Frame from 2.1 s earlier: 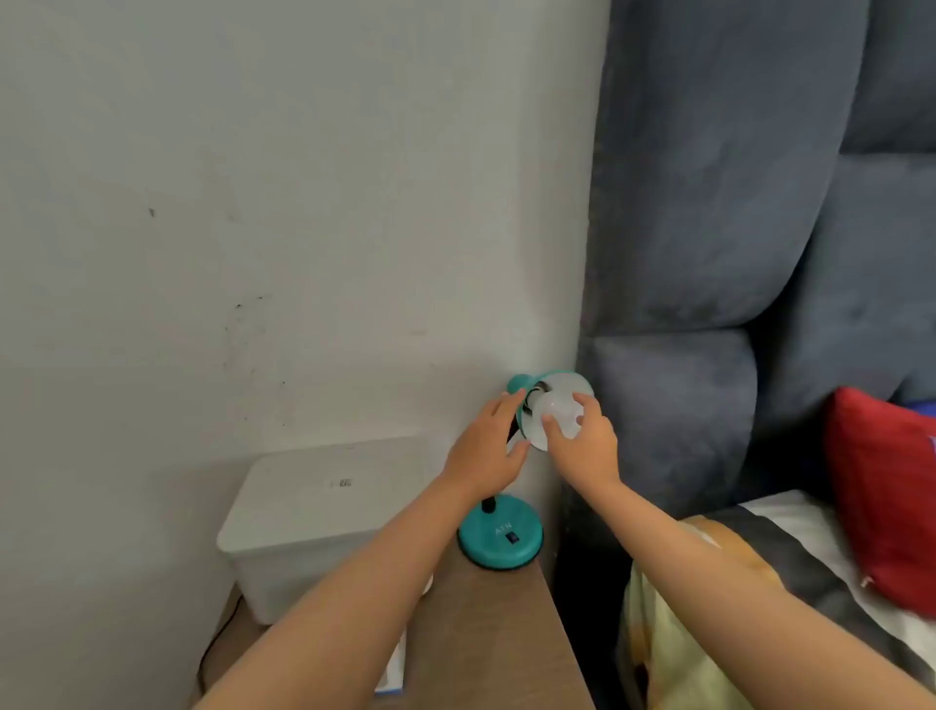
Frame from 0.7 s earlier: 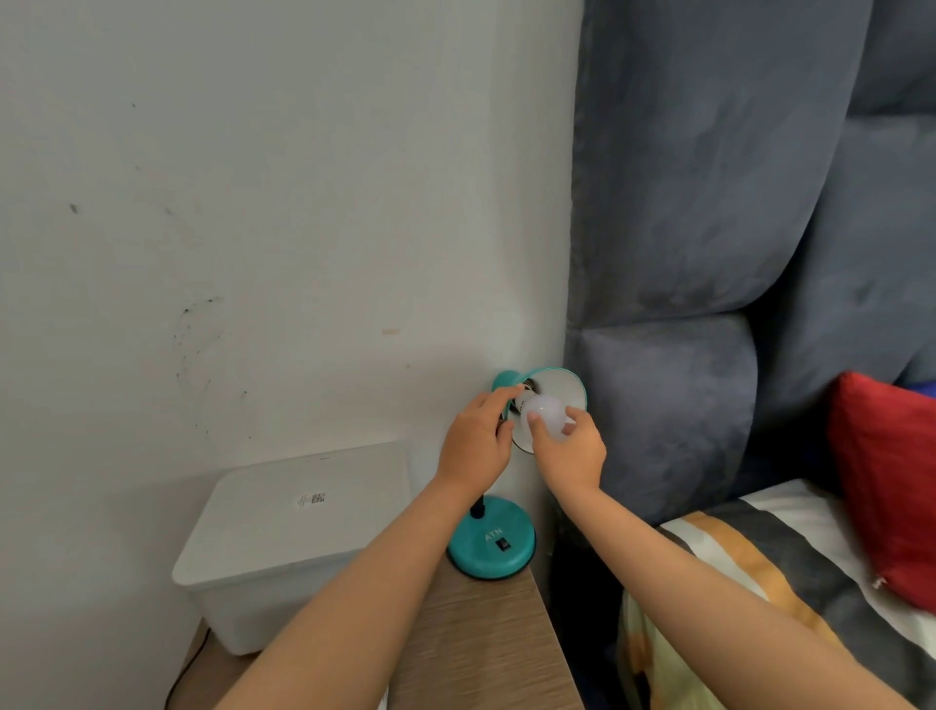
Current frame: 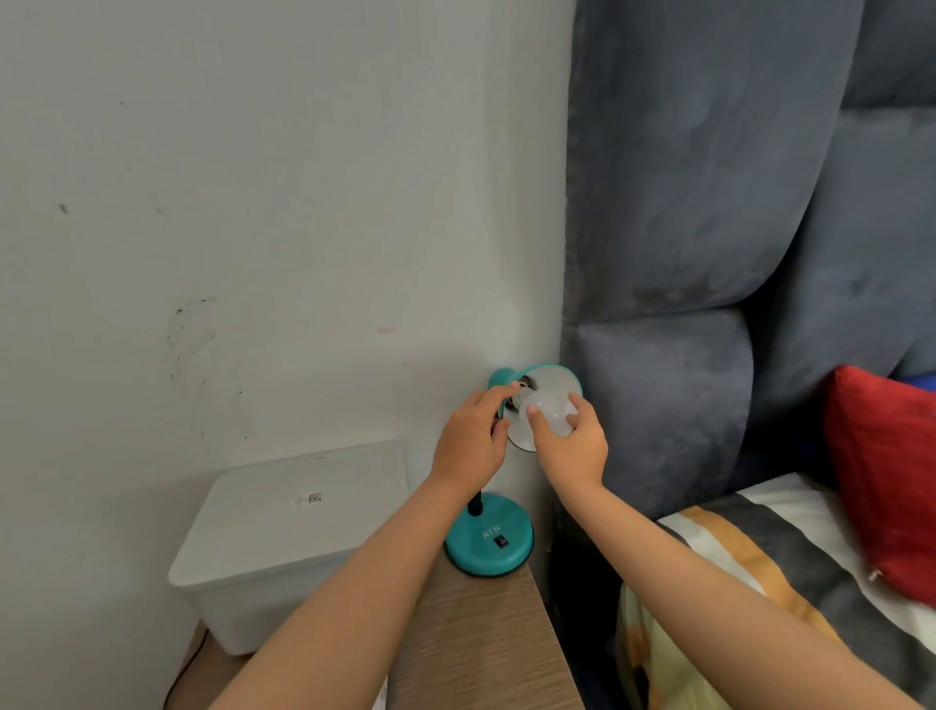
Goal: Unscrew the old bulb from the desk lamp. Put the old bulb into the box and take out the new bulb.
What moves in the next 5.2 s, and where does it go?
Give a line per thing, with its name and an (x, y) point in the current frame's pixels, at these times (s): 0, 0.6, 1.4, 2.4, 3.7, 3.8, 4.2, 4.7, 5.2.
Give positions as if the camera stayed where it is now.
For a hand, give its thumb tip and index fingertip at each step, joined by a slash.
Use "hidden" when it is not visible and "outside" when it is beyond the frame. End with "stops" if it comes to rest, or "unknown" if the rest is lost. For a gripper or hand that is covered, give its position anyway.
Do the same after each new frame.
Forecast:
white light bulb: (544, 408) (543, 410) (544, 409) (552, 406) (422, 662) (417, 661) (418, 650) (393, 678) (395, 692)
blue and white bulb carton: (379, 696) (379, 696) (379, 696) (379, 696) (343, 668) (341, 668) (343, 667) (332, 681) (326, 679)
left hand: (506, 417)/(516, 383) (506, 418)/(516, 383) (504, 419)/(516, 384) (502, 421)/(518, 384) (338, 674)/(323, 638) (338, 672)/(320, 637) (342, 670)/(319, 642) (336, 679)/(308, 619) (330, 679)/(300, 596)
right hand: (530, 407)/(568, 392) (528, 425)/(553, 394) (525, 419)/(560, 396) (531, 426)/(568, 394) (389, 685)/(431, 653) (385, 687)/(428, 653) (384, 671)/(430, 630) (367, 670)/(361, 646) (344, 639)/(351, 605)

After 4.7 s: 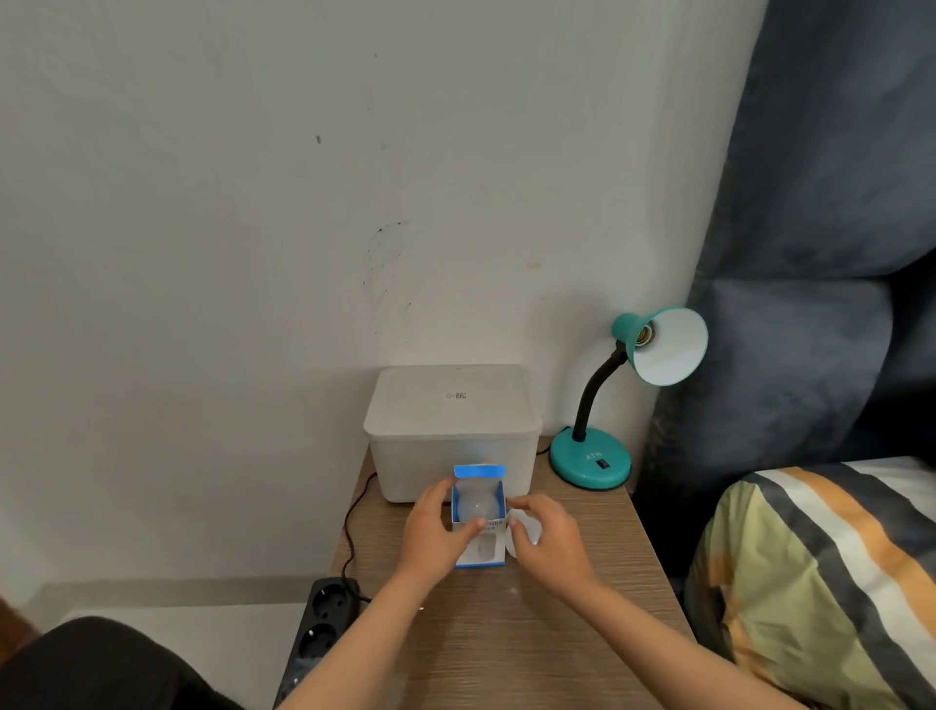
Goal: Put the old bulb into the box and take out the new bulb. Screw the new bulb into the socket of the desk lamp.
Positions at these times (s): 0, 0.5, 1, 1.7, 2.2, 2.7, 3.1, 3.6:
white light bulb: (478, 505) (474, 498) (472, 496) (526, 498) (545, 550) (542, 558) (570, 483) (700, 368)
blue and white bulb carton: (480, 523) (475, 520) (476, 520) (474, 519) (477, 521) (476, 521) (484, 522) (503, 529)
left hand: (487, 519)/(464, 476) (482, 518)/(455, 461) (485, 529)/(461, 464) (482, 522)/(457, 465) (479, 519)/(459, 471) (481, 519)/(470, 490) (496, 491)/(481, 455) (620, 400)/(610, 362)
right hand: (510, 517)/(505, 502) (492, 494)/(494, 474) (463, 510)/(478, 480) (513, 443)/(514, 463) (491, 498)/(494, 480) (486, 503)/(492, 492) (562, 480)/(563, 452) (693, 379)/(718, 353)

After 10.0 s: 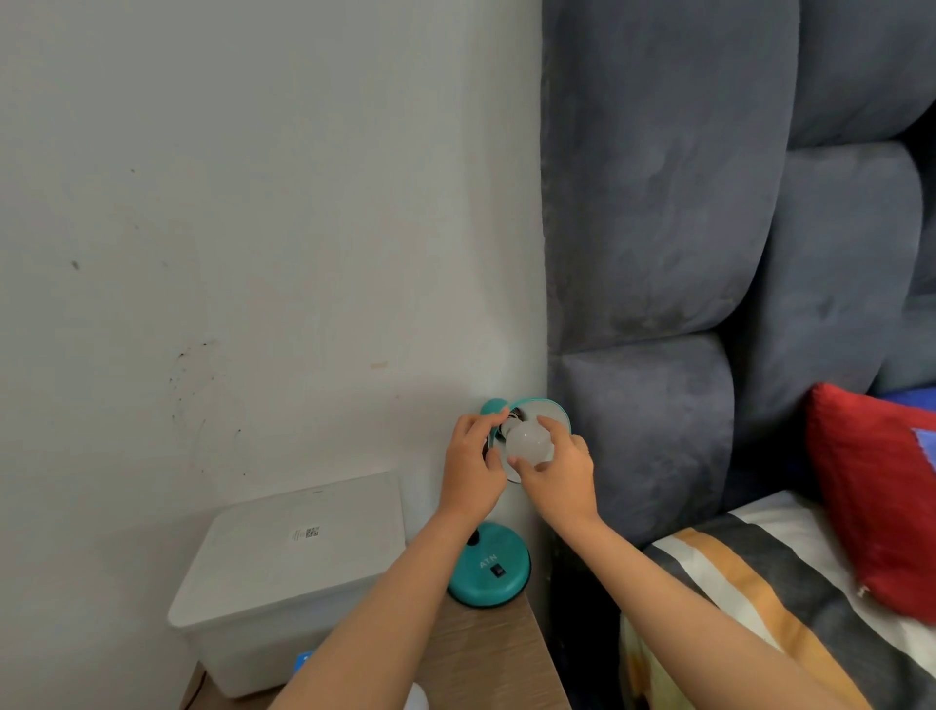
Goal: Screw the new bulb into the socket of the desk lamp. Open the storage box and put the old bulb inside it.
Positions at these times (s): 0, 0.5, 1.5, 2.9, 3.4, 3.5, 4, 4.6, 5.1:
white storage box lid: (295, 540) (295, 540) (295, 540) (281, 544) (281, 544) (282, 545) (284, 544) (285, 533) (273, 524)
left hand: (492, 447)/(506, 412) (493, 449)/(510, 415) (488, 448)/(505, 409) (263, 598)/(206, 554) (260, 600)/(206, 550) (260, 602)/(205, 549) (256, 617)/(222, 534) (262, 610)/(200, 529) (244, 611)/(171, 517)
right hand: (514, 457)/(539, 416) (515, 449)/(543, 419) (512, 457)/(534, 414) (315, 559)/(373, 514) (316, 561)/(369, 521) (316, 562)/(371, 520) (309, 544)/(374, 510) (323, 534)/(380, 483) (317, 526)/(376, 469)

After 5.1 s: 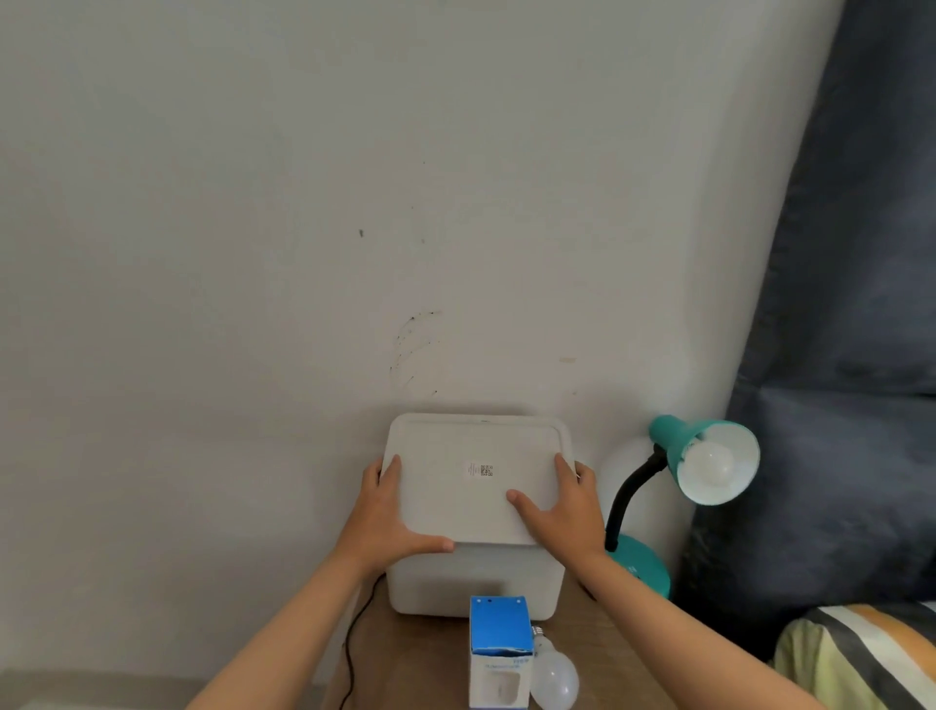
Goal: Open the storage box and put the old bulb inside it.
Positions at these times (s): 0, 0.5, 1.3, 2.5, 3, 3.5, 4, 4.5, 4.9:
white light bulb: (553, 675) (553, 675) (553, 675) (587, 653) (509, 487) (496, 486) (505, 493) stops
white storage box lid: (478, 477) (543, 689) outside outside outside outside outside outside outside
left hand: (459, 542)/(397, 449) outside/(420, 631) outside (454, 530)/(379, 505) (453, 530)/(378, 505) (453, 528)/(380, 502) (461, 572)/(397, 550) outside outside
right hand: (510, 489)/(558, 453) (595, 693)/(648, 611) outside (564, 670)/(580, 631) (496, 491)/(522, 466) (487, 491)/(517, 477) (532, 572)/(550, 525) outside outside

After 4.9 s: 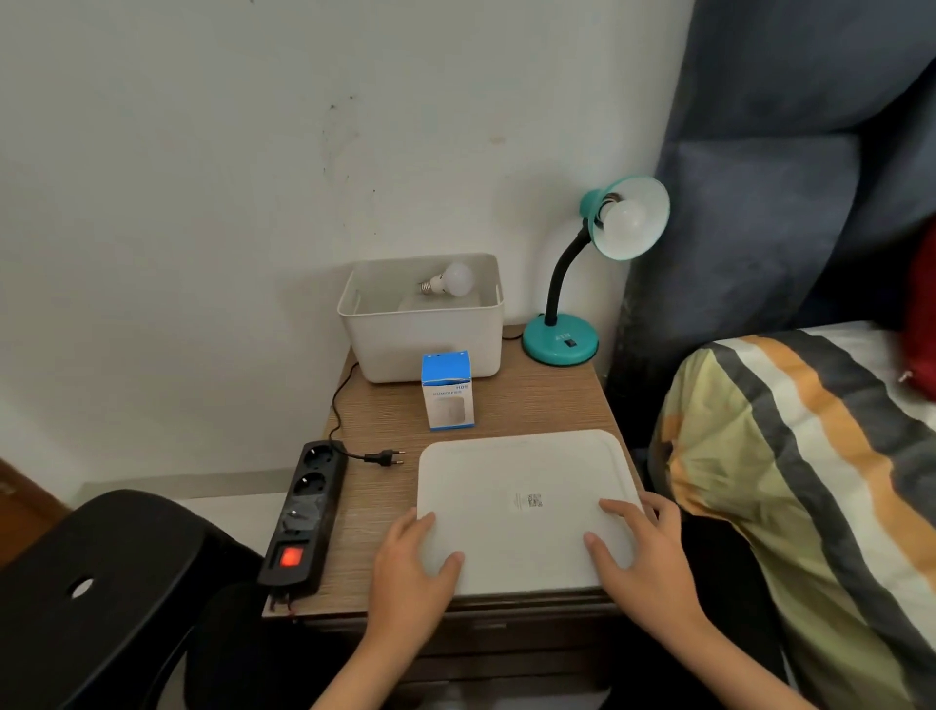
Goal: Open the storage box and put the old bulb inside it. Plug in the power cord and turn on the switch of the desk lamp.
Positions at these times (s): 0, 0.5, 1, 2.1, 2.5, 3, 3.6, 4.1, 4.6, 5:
white storage box lid: (526, 509) (466, 357) (418, 271) (425, 288) (425, 288) (419, 285) stops
black power plug with cord: (382, 458) (382, 458) (382, 458) (382, 458) (382, 458) (382, 458) (378, 458) (331, 435) (313, 455) (316, 455)
left hand: (458, 548)/(428, 510) (399, 390)/(376, 369) (367, 289)/(351, 279) (390, 283)/(375, 267) (389, 283)/(374, 267) (368, 333)/(353, 313) (330, 492)/(298, 467) stops
right hand: (587, 540)/(601, 505) (525, 385)/(542, 356) (463, 282)/(481, 268) (447, 281)/(472, 257) (445, 281)/(471, 261) (411, 311)/(413, 309) (366, 460)/(366, 439) (317, 433)/(324, 429) (303, 452)/(312, 445) (306, 453)/(315, 445)

